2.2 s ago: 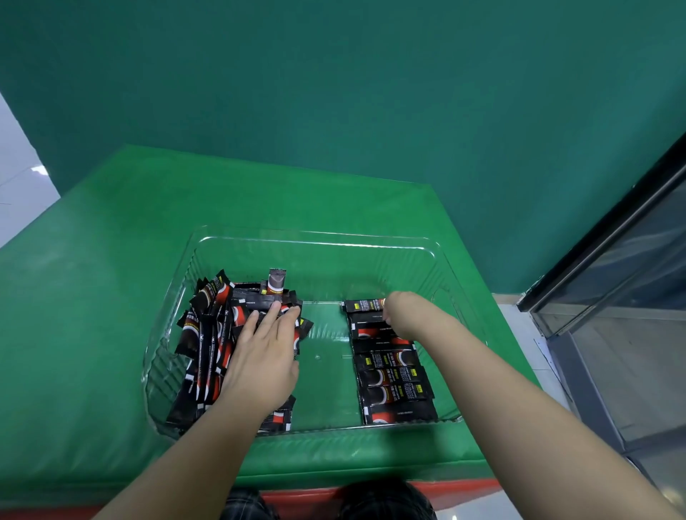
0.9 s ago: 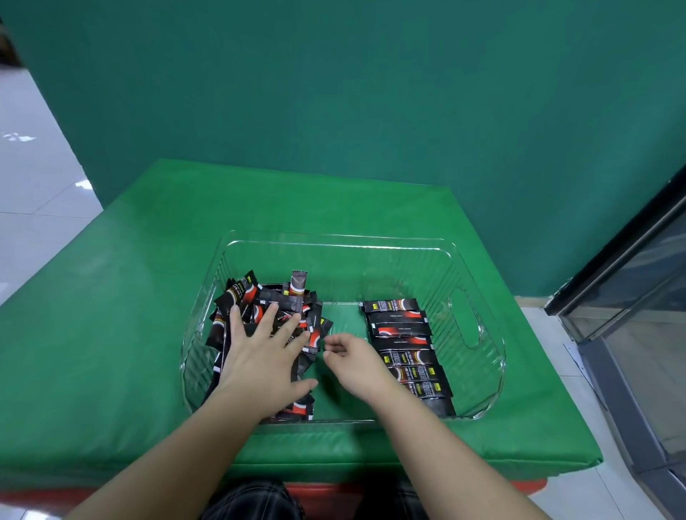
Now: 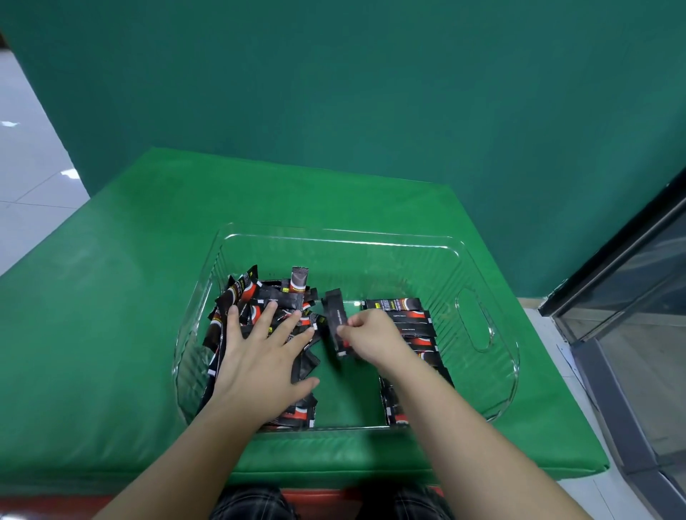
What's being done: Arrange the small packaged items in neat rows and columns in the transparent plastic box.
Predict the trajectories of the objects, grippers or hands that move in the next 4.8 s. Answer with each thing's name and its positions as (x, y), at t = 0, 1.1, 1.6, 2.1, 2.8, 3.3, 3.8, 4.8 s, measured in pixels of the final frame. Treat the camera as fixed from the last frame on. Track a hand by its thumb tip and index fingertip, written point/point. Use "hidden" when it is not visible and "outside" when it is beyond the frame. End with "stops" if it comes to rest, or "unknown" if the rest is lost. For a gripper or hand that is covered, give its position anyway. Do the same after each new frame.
black and red coffee sachet: (336, 321) (401, 333) (400, 353) (397, 352) (395, 358) (394, 357) (395, 358) (400, 357)
right hand: (338, 330)/(342, 340) (430, 324)/(422, 324) (433, 346)/(423, 345) (423, 349)/(406, 340) (400, 347)/(401, 340) (406, 372)/(398, 350) (414, 359)/(402, 348) (438, 354)/(415, 346)

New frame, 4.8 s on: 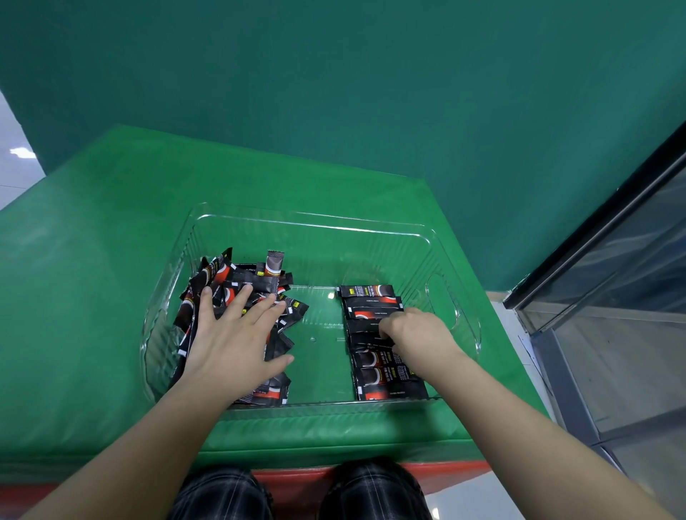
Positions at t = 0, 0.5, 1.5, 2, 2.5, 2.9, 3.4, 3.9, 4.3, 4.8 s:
black coffee sachet with yellow label: (273, 264) (273, 264) (273, 264) (273, 264) (273, 264) (273, 264) (297, 268) (362, 326) (374, 355) (370, 363)
right hand: (407, 337)/(386, 329) (414, 344)/(397, 337) (348, 350)/(349, 335) (345, 339)/(345, 322) (295, 292)/(301, 268) (269, 267)/(277, 273) (304, 263)/(309, 268) (381, 311)/(373, 293) (403, 333)/(395, 321) (377, 360)/(340, 345)

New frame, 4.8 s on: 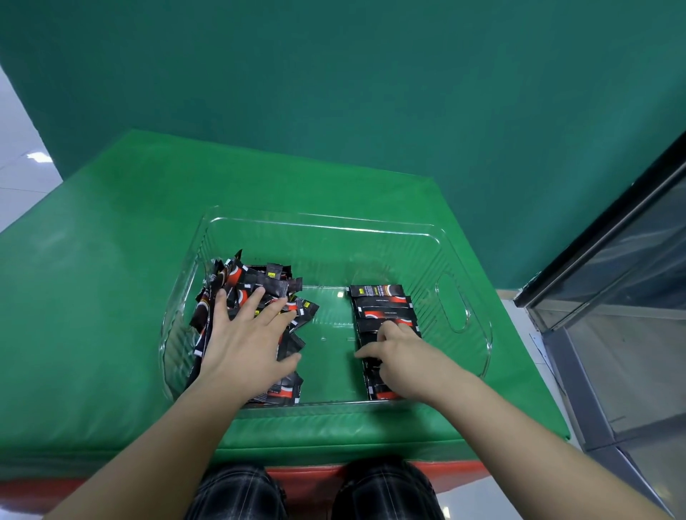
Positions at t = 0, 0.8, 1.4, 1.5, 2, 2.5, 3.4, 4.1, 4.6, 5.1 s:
pair of black coffee sachets: (303, 311) (301, 315) (324, 315) (332, 316) (366, 367) (359, 385) (393, 374) (393, 374) (387, 373) (382, 377)
right hand: (388, 360)/(350, 345) (307, 318)/(317, 322) (347, 312)/(351, 324) (354, 315)/(355, 323) (401, 360)/(390, 362) (374, 384)/(367, 394) (402, 374)/(413, 361) (402, 358)/(400, 357) (397, 363)/(389, 354) (389, 370)/(358, 370)

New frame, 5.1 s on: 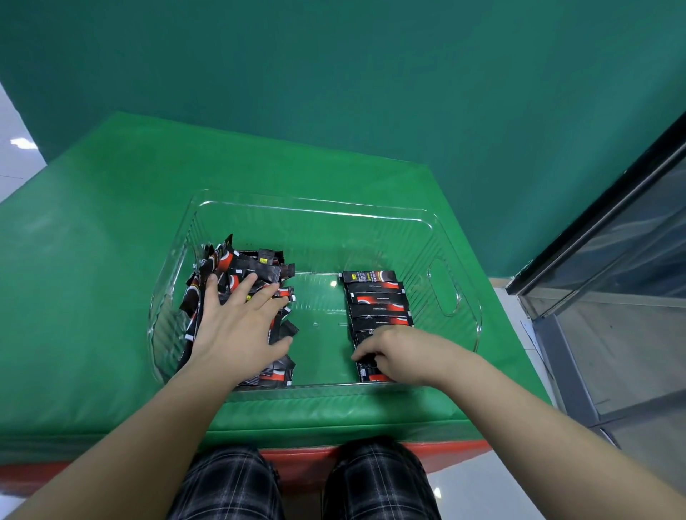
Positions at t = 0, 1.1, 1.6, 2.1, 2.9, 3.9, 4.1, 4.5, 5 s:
pair of black coffee sachets: (373, 359) (373, 359) (373, 343) stops
black and red coffee sachet: hidden (280, 293) (280, 293) (284, 292) (360, 273) (372, 272) stops
left hand: (298, 327)/(289, 284) (298, 327)/(289, 284) (297, 326)/(288, 279) (294, 336)/(280, 299) (291, 338)/(281, 305) (291, 337)/(278, 305) (293, 335)/(281, 299) (292, 333)/(283, 295) (293, 330)/(286, 290)
right hand: (381, 353)/(350, 354) (397, 347)/(351, 332) (344, 326)/(324, 314) (286, 291)/(292, 281) (396, 275)/(389, 259) (331, 293)/(337, 270) (328, 294)/(340, 278) (326, 292)/(344, 278) (287, 266)/(294, 257)

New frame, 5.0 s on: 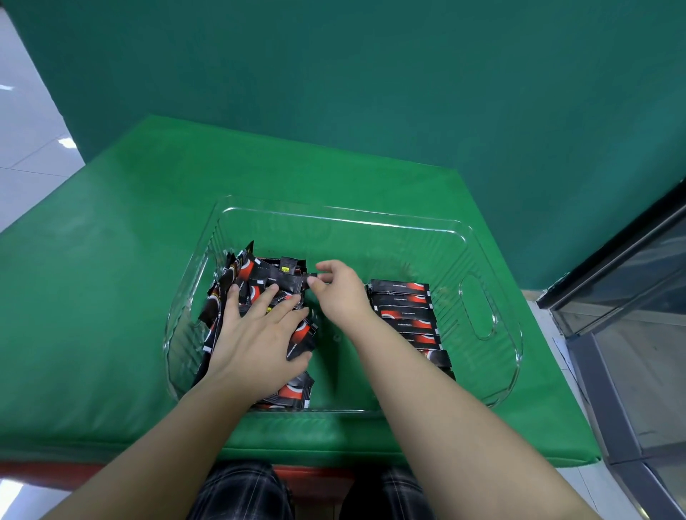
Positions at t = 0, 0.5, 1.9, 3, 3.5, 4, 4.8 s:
black coffee sachet with yellow label: (294, 282) (320, 285) (398, 299) (398, 299) hidden hidden hidden
black coffee sachet with yellow label: hidden hidden (303, 323) (394, 310) (402, 300) stops
left hand: (313, 345)/(307, 300) (316, 344)/(309, 299) (316, 343)/(308, 288) (315, 345)/(304, 286) (316, 342)/(306, 283) (316, 345)/(306, 286) (292, 351)/(295, 305)
right hand: (309, 276)/(317, 266) (350, 281)/(338, 280) (327, 312)/(328, 304) (439, 310)/(434, 293) (349, 331)/(355, 306) (355, 331)/(370, 302) (304, 348)/(316, 336)

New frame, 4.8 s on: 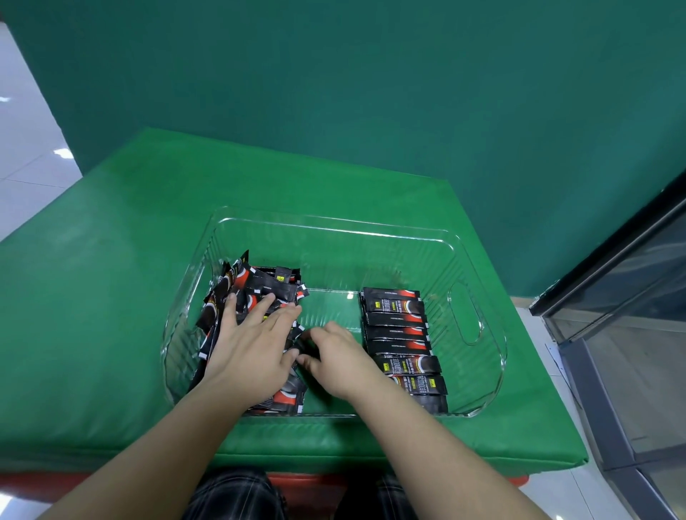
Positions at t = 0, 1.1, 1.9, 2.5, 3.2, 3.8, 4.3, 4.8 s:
black and red coffee sachet: (301, 345) (395, 329) stops
black and red coffee sachet: (286, 397) (286, 397) (286, 397) (292, 388) (376, 345) (398, 340) (399, 338) (399, 348)
left hand: (286, 358)/(289, 313) (306, 343)/(310, 309) (288, 364)/(285, 351) (282, 348)/(285, 343) (299, 348)/(294, 336) (300, 346)/(303, 324) (302, 344)/(305, 319) (302, 342)/(305, 317)
right hand: (297, 355)/(310, 343) (432, 334)/(425, 314) (350, 345)/(356, 323) (296, 390)/(302, 385) (414, 338)/(400, 332) (353, 360)/(361, 329) (356, 364)/(366, 331) (294, 401)/(299, 381)

